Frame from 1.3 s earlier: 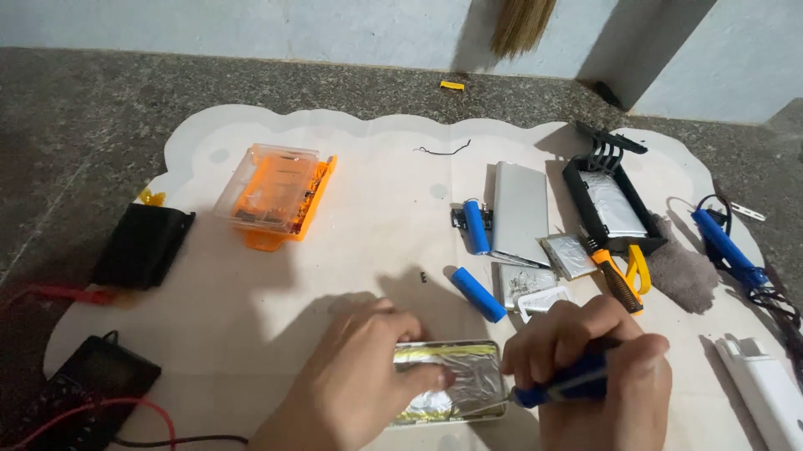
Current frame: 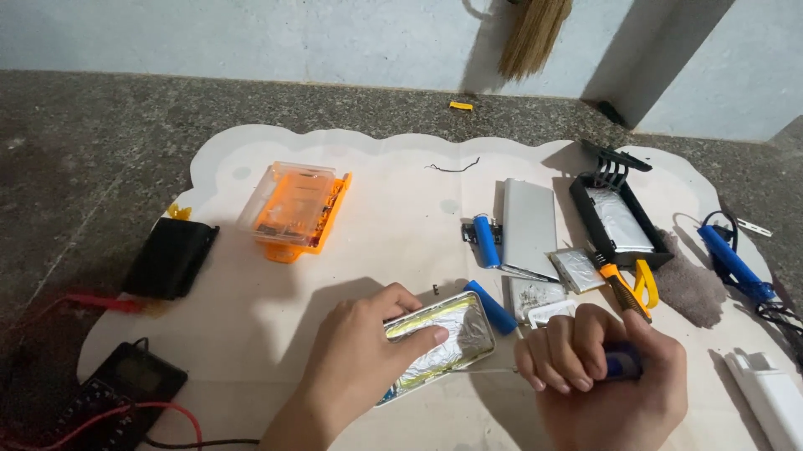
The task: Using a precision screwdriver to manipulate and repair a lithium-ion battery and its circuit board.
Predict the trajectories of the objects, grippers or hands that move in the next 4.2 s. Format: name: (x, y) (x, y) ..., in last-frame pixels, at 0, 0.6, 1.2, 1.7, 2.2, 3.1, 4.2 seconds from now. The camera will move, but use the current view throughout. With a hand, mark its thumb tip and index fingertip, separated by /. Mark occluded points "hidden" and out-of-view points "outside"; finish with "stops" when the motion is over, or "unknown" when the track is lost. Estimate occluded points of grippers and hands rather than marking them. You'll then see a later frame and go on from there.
blue-handled screwdriver: (565, 366) (549, 357) (542, 404) (544, 355) (547, 361) (556, 366) (561, 359)
right hand: (630, 323)/(604, 372) (610, 302)/(594, 349) (618, 368)/(559, 414) (606, 300)/(589, 348) (604, 307)/(581, 363) (616, 329)/(591, 377) (626, 305)/(593, 365)

